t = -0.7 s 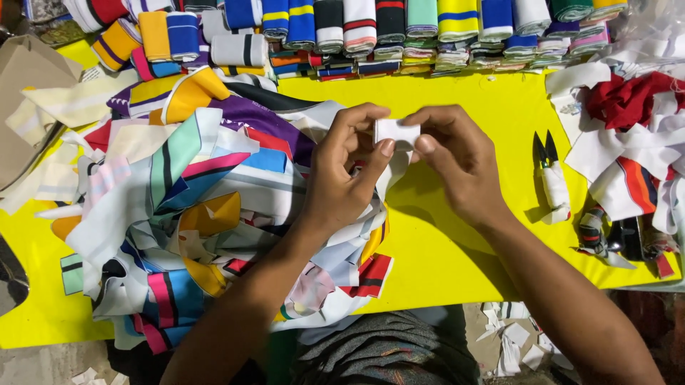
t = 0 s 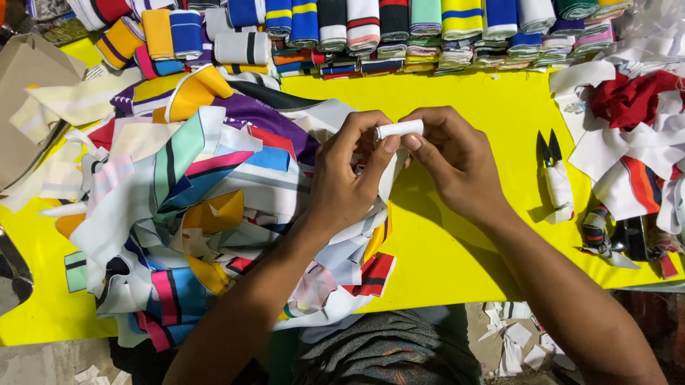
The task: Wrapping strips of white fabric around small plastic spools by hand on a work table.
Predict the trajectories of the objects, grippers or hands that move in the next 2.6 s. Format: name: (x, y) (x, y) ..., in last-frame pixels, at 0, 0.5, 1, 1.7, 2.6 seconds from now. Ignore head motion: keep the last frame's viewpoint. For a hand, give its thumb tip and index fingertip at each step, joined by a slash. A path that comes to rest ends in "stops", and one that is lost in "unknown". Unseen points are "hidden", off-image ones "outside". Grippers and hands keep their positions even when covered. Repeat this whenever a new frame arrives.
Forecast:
white fabric strip roll: (399, 130) (401, 129) (401, 141) (453, 100) (400, 137)
left hand: (394, 144)/(392, 124) (394, 143)/(391, 122) (375, 136)/(387, 123) (409, 163)/(405, 141) (404, 155)/(396, 136)
right hand: (412, 140)/(405, 122) (410, 142)/(404, 122) (413, 143)/(409, 124) (464, 103)/(467, 86) (414, 138)/(412, 118)

